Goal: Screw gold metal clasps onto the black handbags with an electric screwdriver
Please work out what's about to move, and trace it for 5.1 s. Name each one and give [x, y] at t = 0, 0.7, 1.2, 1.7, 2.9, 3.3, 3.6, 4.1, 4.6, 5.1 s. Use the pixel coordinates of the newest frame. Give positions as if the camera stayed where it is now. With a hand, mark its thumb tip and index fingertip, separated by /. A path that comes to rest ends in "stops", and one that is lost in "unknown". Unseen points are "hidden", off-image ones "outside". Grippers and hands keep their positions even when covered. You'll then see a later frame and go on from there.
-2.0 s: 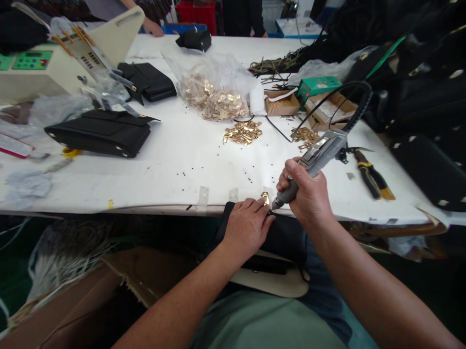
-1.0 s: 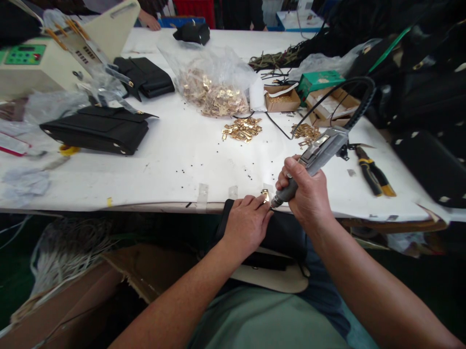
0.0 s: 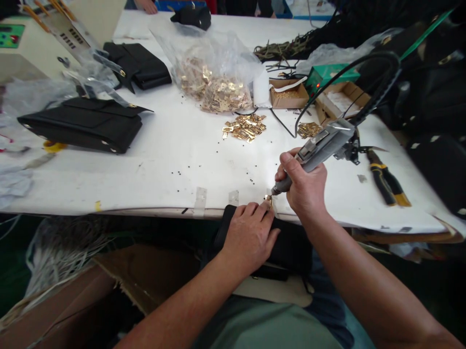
grey corded electric screwdriver: [317, 153] [293, 160] [270, 156] [379, 161] [413, 133] [351, 170] [335, 174] [336, 177] stops
right hand: [281, 153]/[286, 159] [261, 172]/[268, 177] [245, 181]/[257, 175] [369, 149]/[343, 161] [402, 112]/[384, 128] [338, 156]/[324, 170] [322, 161]/[312, 174] [323, 163]/[314, 176] stops

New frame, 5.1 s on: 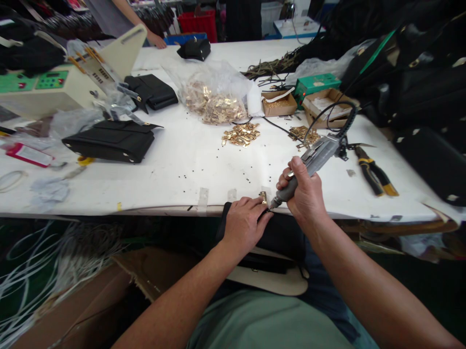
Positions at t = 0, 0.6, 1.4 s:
grey corded electric screwdriver: [307, 168] [307, 161] [279, 167]
right hand: [294, 157]/[293, 171] [288, 154]/[289, 166] [253, 177]/[261, 183]

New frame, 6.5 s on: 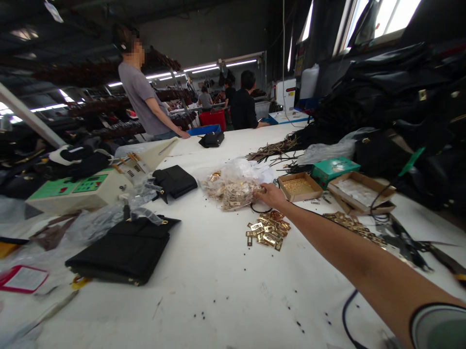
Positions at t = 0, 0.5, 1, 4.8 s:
black handbag with open flap: [122, 250] [122, 250] [122, 250] [108, 270]
right hand: [254, 193]/[260, 187] [259, 194]/[267, 185] [279, 204]/[279, 199] unknown

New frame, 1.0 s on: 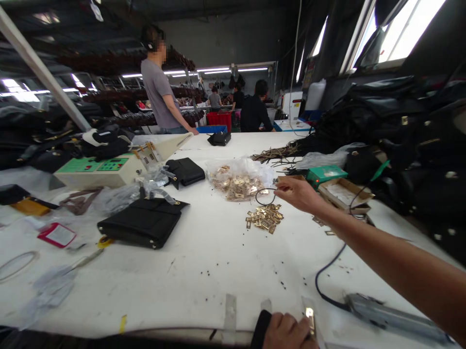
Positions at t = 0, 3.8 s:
black handbag with gold clasp: [280, 337] [445, 198]
left hand: outside/[315, 348] [79, 258]/[84, 244]

